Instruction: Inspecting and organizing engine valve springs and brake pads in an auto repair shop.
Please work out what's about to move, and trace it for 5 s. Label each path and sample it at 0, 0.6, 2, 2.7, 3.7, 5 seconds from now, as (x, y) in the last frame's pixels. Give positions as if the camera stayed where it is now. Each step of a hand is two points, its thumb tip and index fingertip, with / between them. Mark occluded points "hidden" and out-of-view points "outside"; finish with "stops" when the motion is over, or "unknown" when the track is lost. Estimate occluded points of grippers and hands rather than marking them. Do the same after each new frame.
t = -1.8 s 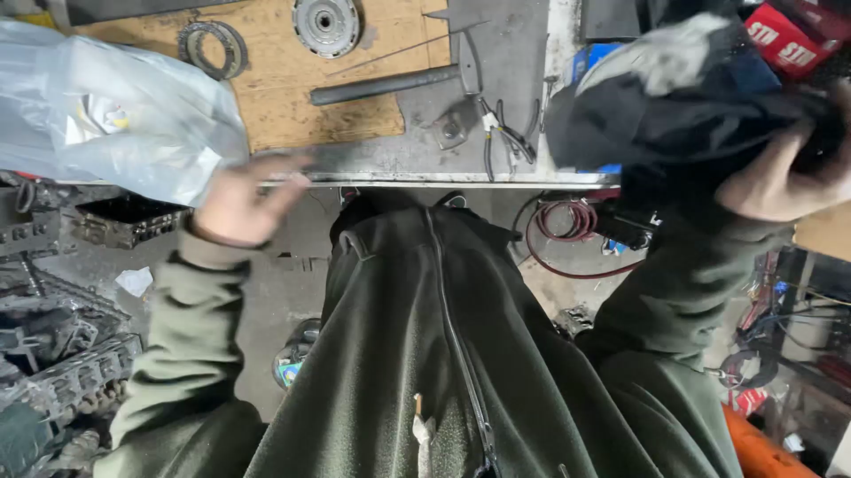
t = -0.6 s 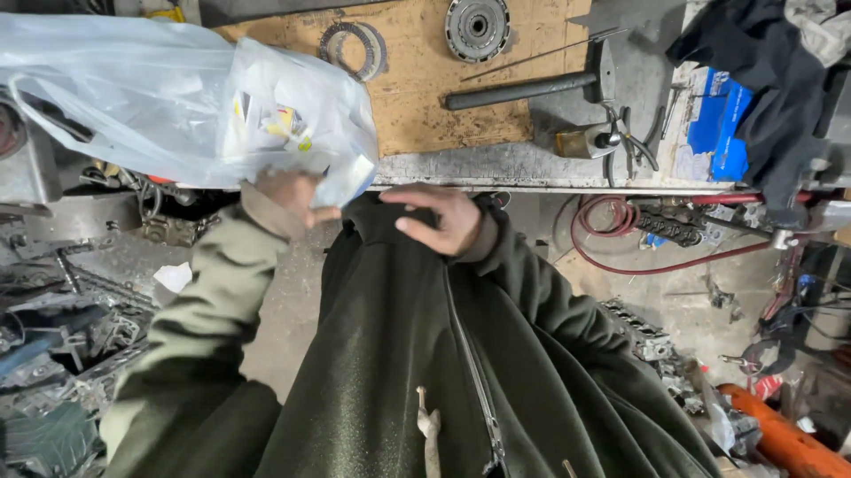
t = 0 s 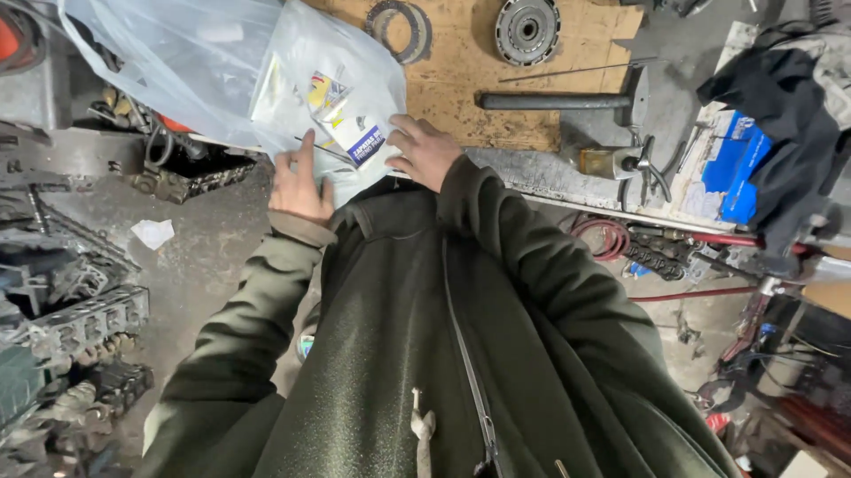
small translucent plastic bag: (332, 100) (336, 88) (331, 89) (345, 98) (327, 85) (386, 106)
white and blue brake shoe box: (356, 133) (366, 124) (507, 115) (467, 115) stops
white and blue brake shoe box: hidden hidden hidden (425, 186) (519, 132) (522, 132)
flat white CHOHO box: (303, 86) (303, 86) (303, 86) (303, 86) (303, 86) (374, 90)
left hand: (329, 183)/(305, 141) (352, 112)/(318, 102) (369, 162)/(343, 128) (396, 189)/(384, 161) (370, 156)/(363, 136) (384, 157)/(357, 102)
right hand: (390, 163)/(392, 143) (395, 156)/(401, 137) (526, 139)/(520, 113) (468, 184)/(459, 140) (518, 159)/(542, 151) (397, 149)/(395, 88)

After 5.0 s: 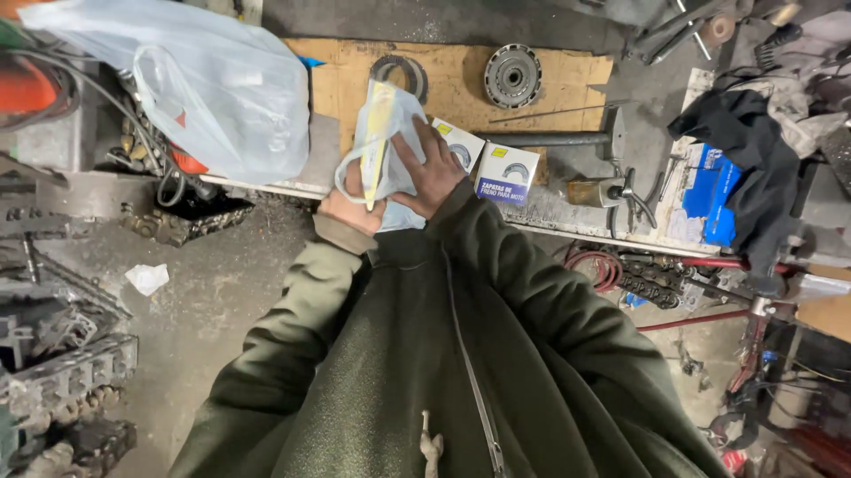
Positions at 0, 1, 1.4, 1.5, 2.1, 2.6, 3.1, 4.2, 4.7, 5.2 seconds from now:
small translucent plastic bag: (388, 153) (390, 155) (390, 145) (401, 132) (353, 126) (377, 151) (350, 173) (357, 160) (363, 163) (347, 142)
flat white CHOHO box: (376, 139) (363, 191) (405, 185) (422, 173) (443, 157) (568, 139) (525, 158) stops
small blue packet: hidden hidden hidden hidden hidden (336, 152) (336, 152) (335, 186) (344, 181) (386, 164)
left hand: (385, 199)/(360, 150) (372, 211)/(351, 162) (337, 179)/(334, 161) (327, 164)/(331, 153) (315, 121)/(324, 110) (370, 189)/(373, 174) (347, 193)/(352, 183) (340, 180)/(346, 163) (339, 185)/(343, 162) (373, 168)/(374, 154)
right hand: (397, 191)/(396, 137) (388, 165)/(385, 155) (439, 181)/(433, 161) (454, 182)/(449, 155) (484, 196)/(495, 153) (609, 182)/(589, 148) (517, 254)/(506, 226) (362, 202)/(366, 180) (372, 205)/(374, 191) (395, 185)/(398, 178)

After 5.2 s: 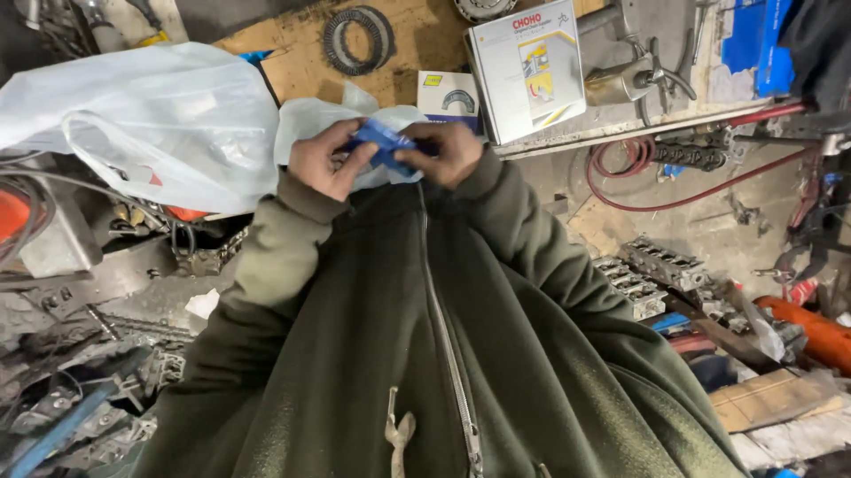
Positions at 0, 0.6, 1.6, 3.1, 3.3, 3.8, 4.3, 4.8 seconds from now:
small translucent plastic bag: (332, 130) (351, 130) (353, 121) (362, 129) (352, 135) (320, 143) (268, 120) (284, 102)
small blue packet: (384, 145) (538, 60) (537, 67) stops
handful of small dark valve seals: hidden hidden hidden hidden hidden (396, 150) (439, 148) (468, 151)
left hand: (370, 149)/(365, 130) (364, 157)/(347, 106) (344, 155)/(333, 115) (359, 115)/(351, 121) (360, 121)/(350, 126) (291, 123)/(288, 117) (200, 120)/(194, 106) (381, 162)/(353, 113)
right hand: (399, 156)/(399, 146) (493, 87)/(504, 62) (371, 147)/(355, 112) (391, 119)/(383, 120) (380, 106)/(358, 108) (387, 116)/(376, 144) (440, 108)/(403, 118) (485, 108)/(455, 117)

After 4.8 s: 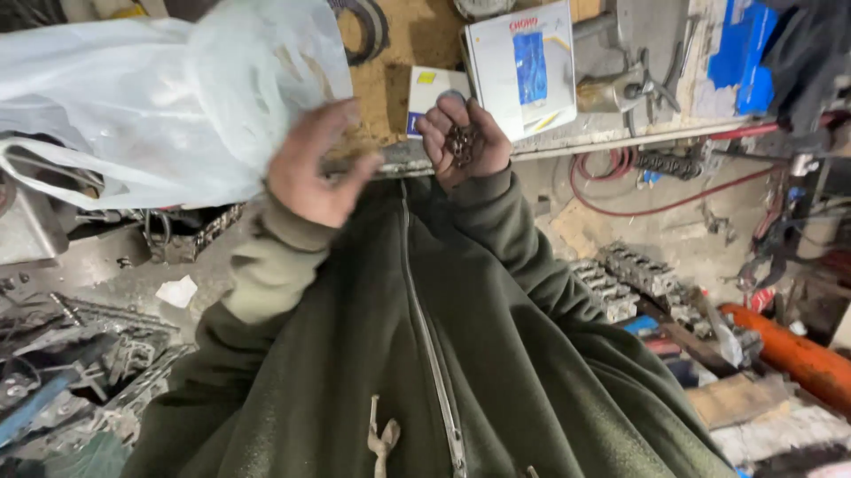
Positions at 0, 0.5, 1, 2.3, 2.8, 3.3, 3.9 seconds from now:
left hand: (372, 150)/(346, 97) (479, 182)/(461, 120) (428, 251)/(385, 202) outside outside outside outside
right hand: (479, 101)/(449, 108) (491, 98)/(497, 155) (397, 168)/(426, 209) outside outside outside outside

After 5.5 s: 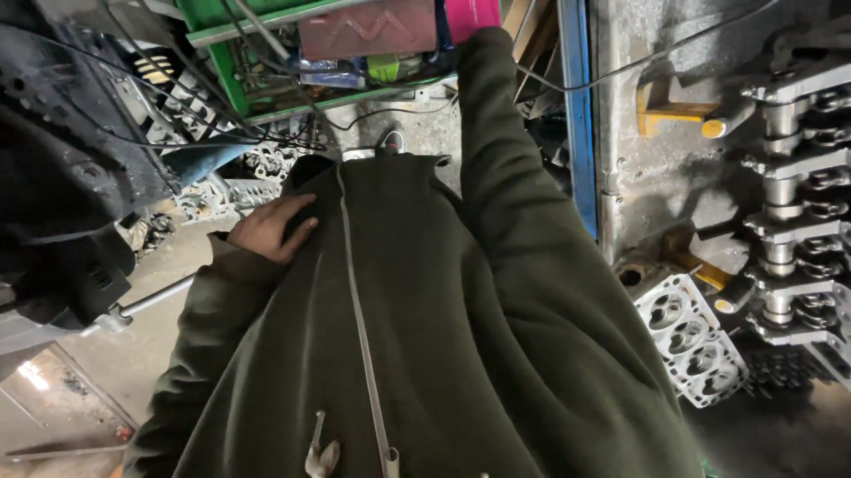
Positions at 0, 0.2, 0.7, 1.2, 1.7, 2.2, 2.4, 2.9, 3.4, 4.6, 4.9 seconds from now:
pink and blue box of valve springs: (472, 17) (472, 17) (472, 17) (472, 17) (472, 17) (498, 7) (495, 12) (410, 182) (340, 291) (309, 315) (309, 327)
left hand: (312, 222)/(309, 195) (309, 220)/(305, 193) (318, 220)/(314, 193) (457, 45)/(453, 10) (482, 9)/outside (490, 13)/outside (484, 1)/outside (362, 131)/(377, 128) (269, 298)/(296, 277) (221, 354)/(226, 318) (191, 365)/(210, 328)
right hand: (465, 75)/(470, 78) (448, 54)/(451, 49) (445, 12)/outside (495, 64)/(503, 27) (515, 41)/(513, 25) (523, 28)/(526, 15) (519, 56)/(521, 44) (510, 138)/(497, 140) (362, 313)/(324, 286) (378, 458)/(353, 453) (392, 446)/(361, 442)

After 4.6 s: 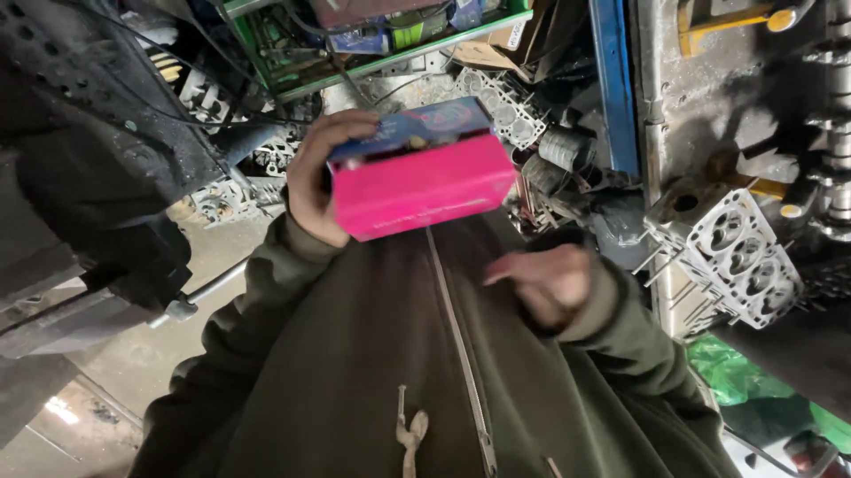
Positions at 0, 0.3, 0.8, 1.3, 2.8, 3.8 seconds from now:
pink and blue box of valve springs: (419, 173) (423, 184) (415, 166) (414, 154) (422, 210) (424, 109)
left hand: (370, 169)/(368, 134) (355, 161)/(359, 136) (331, 125)/(341, 107) (341, 115)/(345, 98) (386, 118)/(395, 114) (334, 84)/(354, 67)
right hand: (535, 274)/(515, 264) (543, 268)/(509, 269) (543, 261)/(512, 266) (533, 253)/(513, 255) (512, 79)/(447, 147) (532, 187)/(501, 153)

